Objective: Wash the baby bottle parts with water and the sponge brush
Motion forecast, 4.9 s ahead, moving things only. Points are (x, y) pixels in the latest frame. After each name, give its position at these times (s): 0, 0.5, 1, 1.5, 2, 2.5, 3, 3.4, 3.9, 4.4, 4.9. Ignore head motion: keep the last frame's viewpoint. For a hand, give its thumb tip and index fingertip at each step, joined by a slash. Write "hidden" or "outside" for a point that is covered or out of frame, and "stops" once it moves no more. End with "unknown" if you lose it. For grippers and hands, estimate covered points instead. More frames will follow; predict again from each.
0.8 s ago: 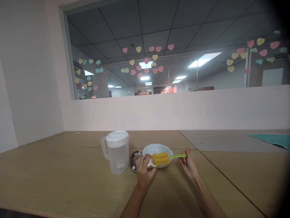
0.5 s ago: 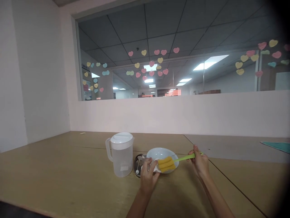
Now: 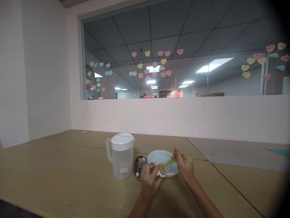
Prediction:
yellow sponge brush with green handle: (169, 163) (168, 162) (179, 158) (183, 157) (185, 158) (185, 154) hidden hidden hidden (184, 176) (184, 176)
clear baby bottle with white handles: (155, 171) (150, 167) (150, 164) (154, 166) (173, 186) stops
thin wire straw brush: hidden hidden hidden (166, 162) (166, 162) (166, 162) (166, 162) (166, 162) (163, 164) (168, 155) (175, 159)
left hand: (159, 172)/(160, 165) (155, 168)/(159, 162) (154, 165)/(159, 159) (159, 169)/(153, 160) (182, 198)/(173, 175) (179, 195)/(171, 172) (161, 174)/(159, 164) (145, 165)/(145, 166) (146, 167)/(146, 167) (149, 169)/(145, 169) (149, 167)/(145, 172)
right hand: (175, 149)/(173, 160) (181, 149)/(178, 158) (203, 154)/(199, 160) (205, 158)/(198, 162) (198, 160)/(200, 166) (197, 161)/(200, 165) (186, 167)/(187, 165) (185, 172)/(182, 172) (168, 161)/(166, 158) (174, 154)/(171, 154) (180, 156)/(179, 155)

